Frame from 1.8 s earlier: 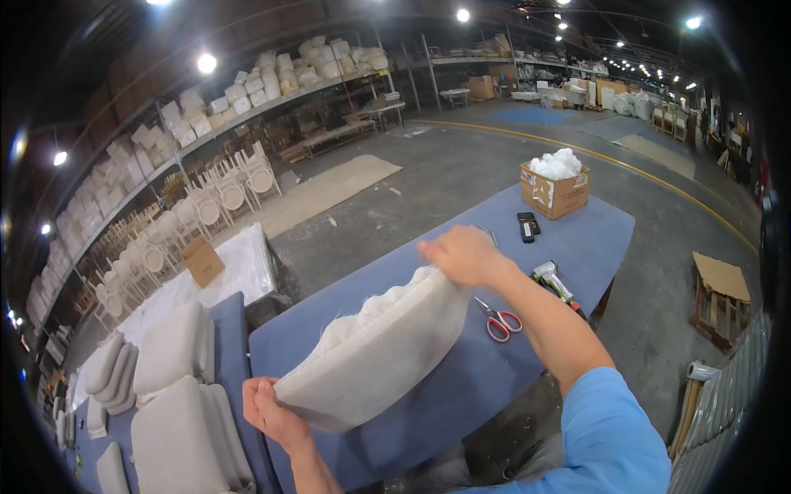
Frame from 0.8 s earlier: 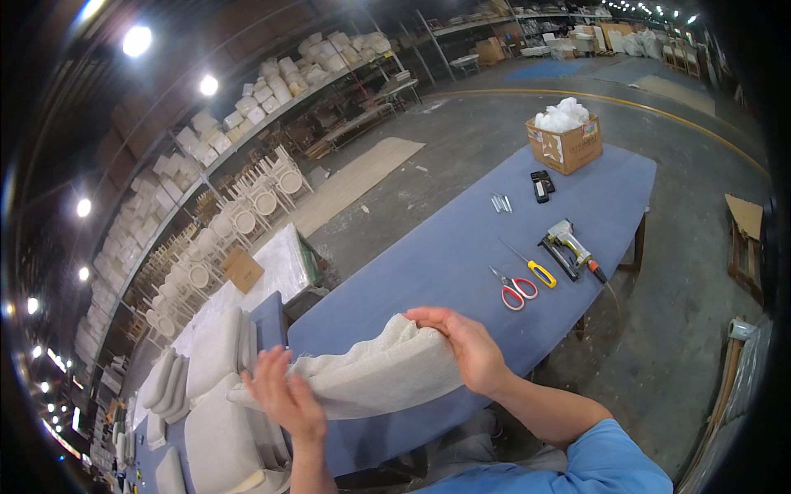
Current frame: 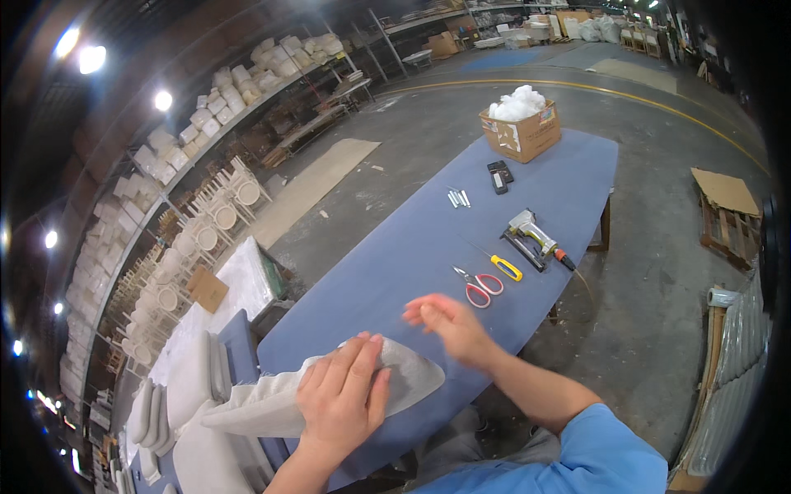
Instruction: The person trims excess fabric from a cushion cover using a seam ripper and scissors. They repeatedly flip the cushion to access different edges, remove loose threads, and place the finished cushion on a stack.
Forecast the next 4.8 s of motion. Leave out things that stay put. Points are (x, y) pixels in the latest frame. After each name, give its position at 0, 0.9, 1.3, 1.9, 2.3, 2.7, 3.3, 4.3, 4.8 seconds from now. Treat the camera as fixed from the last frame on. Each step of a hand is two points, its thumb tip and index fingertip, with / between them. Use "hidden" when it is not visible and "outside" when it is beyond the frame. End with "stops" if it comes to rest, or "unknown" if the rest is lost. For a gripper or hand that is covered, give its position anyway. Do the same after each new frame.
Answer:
light grey fabric seat cushion: (324, 395) (304, 391) (305, 387) (305, 390) (306, 389) (303, 391) (304, 389) (308, 385) (302, 387)
yellow and black handled screwdriver: (498, 262) (478, 201) (392, 247) (440, 192) (394, 236) (429, 201) (412, 208) (451, 236) (432, 193)
left hand: (384, 371)/(376, 341) (368, 357)/(324, 343) (376, 353)/(330, 358) (377, 348)/(332, 354) (374, 340)/(330, 349) (374, 349)/(329, 358) (374, 357)/(328, 367) (378, 345)/(331, 357) (375, 348)/(330, 354)
right hand: (422, 306)/(407, 310) (477, 188)/(465, 202) (399, 191)/(415, 256) (385, 198)/(396, 236) (352, 224)/(396, 261) (396, 165)/(435, 217) (368, 192)/(413, 231) (412, 224)/(437, 266) (393, 165)/(426, 213)

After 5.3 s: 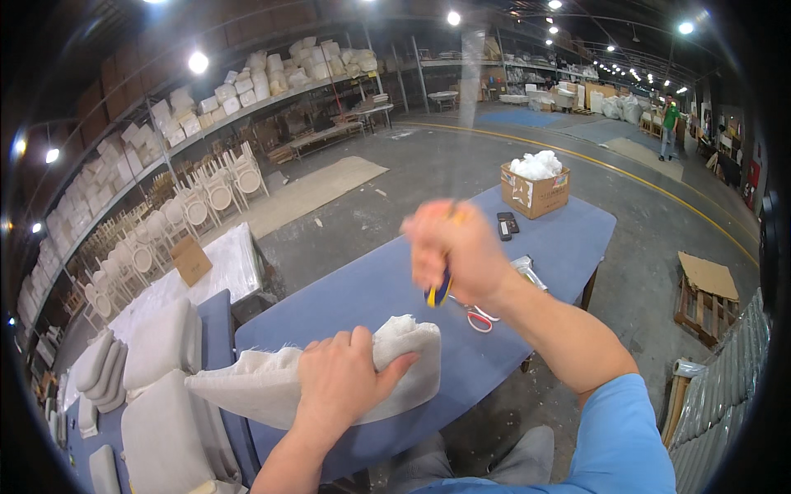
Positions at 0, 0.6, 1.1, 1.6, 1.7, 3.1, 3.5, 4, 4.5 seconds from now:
yellow and black handled screwdriver: (454, 222) (531, 226) (541, 237) (517, 280) (531, 262) (494, 236) (484, 257) (558, 260) (587, 242)
left hand: (411, 358)/(360, 360) (410, 362)/(360, 360) (408, 360)/(357, 359) (411, 344)/(358, 347) (411, 343)/(357, 346) (413, 369)/(358, 367) (409, 376)/(356, 374) (406, 354)/(365, 335) (399, 353)/(382, 325)
right hand: (411, 219)/(439, 253) (510, 199)/(523, 238) (481, 241)/(495, 267) (448, 274)/(461, 303) (473, 256)/(481, 285) (414, 244)/(437, 270) (432, 236)/(449, 261) (484, 245)/(492, 274) (464, 250)/(475, 284)

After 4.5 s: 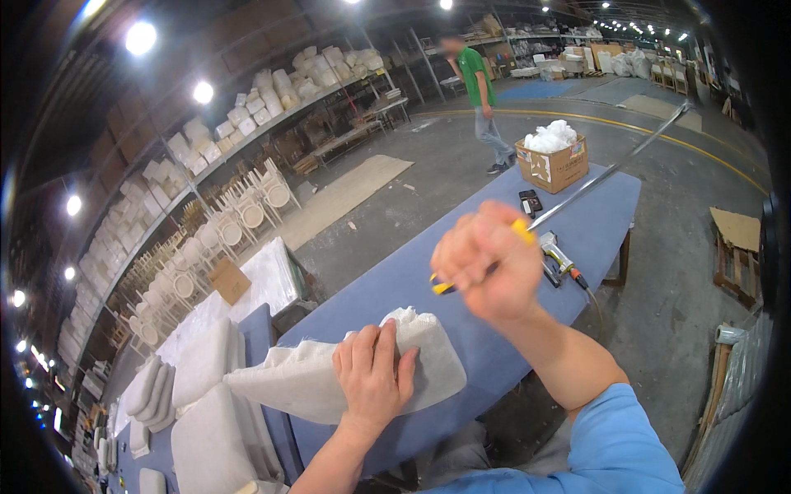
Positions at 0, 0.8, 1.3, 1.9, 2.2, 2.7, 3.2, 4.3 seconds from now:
yellow and black handled screwdriver: (524, 231) (434, 255) (498, 248) (521, 218) (498, 331) (483, 348) stops
red and white handled scissors: (509, 296) (509, 296) (509, 296) (509, 296) (509, 296) (505, 293) (512, 293) (499, 328)
left hand: (410, 351)/(390, 325) (415, 350)/(392, 324) (417, 343)/(389, 319) (409, 344)/(393, 316) (407, 331)/(414, 306) (408, 337)/(418, 322) (412, 339)/(417, 324) (419, 356)/(413, 335)
right hand: (443, 247)/(461, 279) (405, 257)/(428, 272) (432, 249)/(453, 269) (469, 228)/(484, 248) (486, 343)/(495, 332) (513, 304)/(512, 296) (514, 306)/(519, 302) (525, 347)/(516, 316)

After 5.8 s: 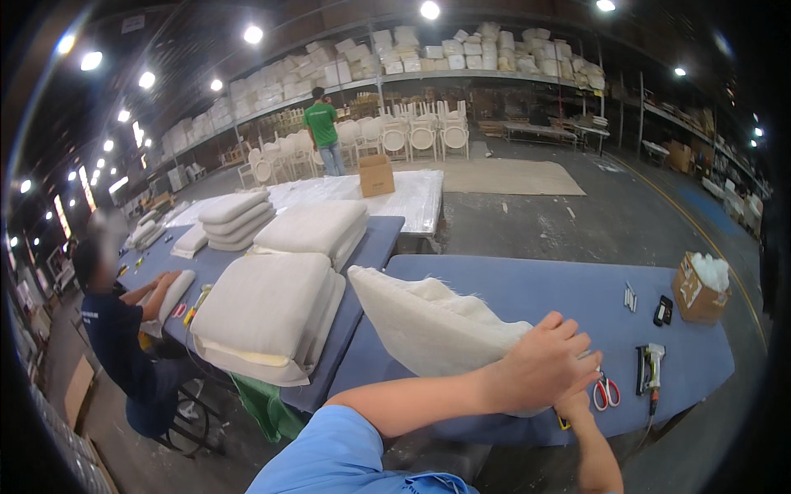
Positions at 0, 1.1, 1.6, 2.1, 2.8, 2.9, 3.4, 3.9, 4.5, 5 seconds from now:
light grey fabric seat cushion: (451, 340) (431, 373) (513, 330) (540, 377) (558, 381) (556, 379) (557, 365) (551, 368) (564, 366) (553, 365)
yellow and black handled screwdriver: (562, 417) (544, 366) (618, 441) (580, 425) (712, 401) (738, 374) hidden (712, 330) (740, 341) (732, 309)
left hand: (586, 378)/(595, 357) (395, 311)/(400, 304) (518, 289)/(538, 266) (567, 380)/(601, 334) (610, 396)/(628, 354) (610, 399)/(630, 357) (611, 387)/(630, 348) stops
right hand: (558, 384)/(563, 384) (551, 343)/(541, 352) (638, 424)/(626, 426) (611, 400)/(603, 389) (729, 382)/(707, 382) unknown

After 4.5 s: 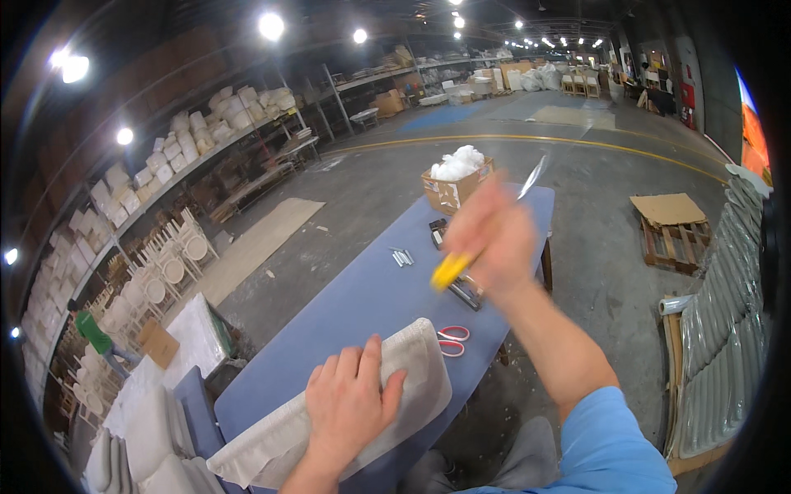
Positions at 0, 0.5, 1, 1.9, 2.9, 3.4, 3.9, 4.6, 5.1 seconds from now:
light grey fabric seat cushion: (340, 414) (334, 420) (333, 422) (339, 418) (365, 403) (364, 408) (362, 407) (361, 409) (356, 410)
yellow and black handled screwdriver: (488, 228) (422, 232) (392, 267) (476, 289) (452, 369) stops
red and white handled scissors: (447, 338) (447, 338) (447, 338) (447, 338) (444, 341) (459, 335) (476, 337) (465, 336) (461, 337)
left hand: (400, 377)/(375, 343) (404, 381)/(380, 347) (404, 381)/(379, 345) (387, 363)/(370, 330) (400, 333)/(402, 316) (399, 331)/(400, 321) (391, 323)/(389, 315) (388, 316)/(388, 310) (376, 310)/(382, 302)
right hand: (474, 185)/(470, 217) (410, 193)/(417, 214) (403, 194)/(417, 225) (454, 254)/(463, 272) (450, 347)/(447, 331) (457, 356)/(461, 335) (477, 355)/(482, 331) (475, 356)/(474, 334) (472, 354)/(466, 329)

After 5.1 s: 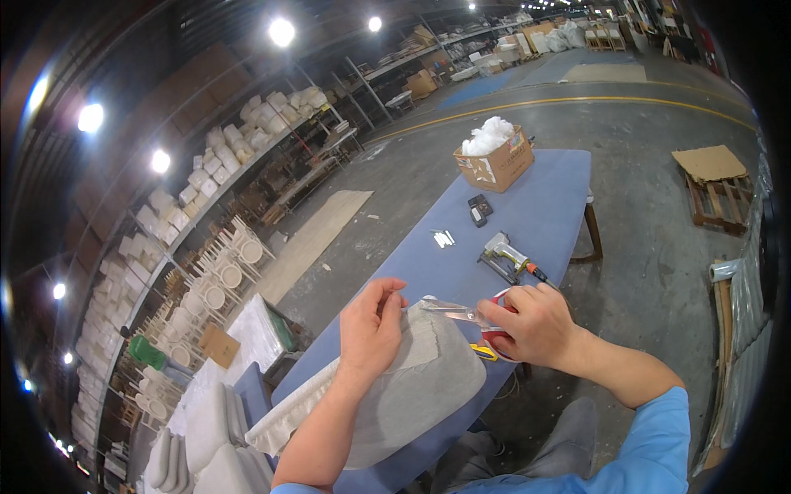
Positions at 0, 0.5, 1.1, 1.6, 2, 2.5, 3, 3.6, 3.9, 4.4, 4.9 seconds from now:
light grey fabric seat cushion: (377, 391) (373, 394) (371, 397) (375, 395) (378, 397) (369, 407) (375, 405) (388, 378) (409, 365) (341, 423) (347, 427)
red and white handled scissors: (484, 317) (481, 317) (501, 313) (514, 315) (516, 317) (517, 316) hidden hidden hidden (496, 310) (496, 310)
left hand: (394, 295)/(400, 287) (396, 296)/(400, 285) (400, 298)/(404, 289) (430, 306)/(425, 304) (439, 320)/(431, 303) (444, 322)/(451, 299) (472, 327)/(477, 311) (417, 325)/(405, 308) (251, 463)/(247, 446) (232, 478)/(241, 460) (261, 457)/(248, 426)
right hand: (495, 335)/(486, 310) (497, 334)/(487, 310) (493, 338)/(498, 303) (507, 339)/(512, 306) (512, 337)/(513, 308) (514, 334)/(514, 307) (504, 311)/(506, 291) (490, 273)/(480, 273) (478, 284)/(469, 284) (462, 331)/(447, 334) (430, 354)/(421, 378)

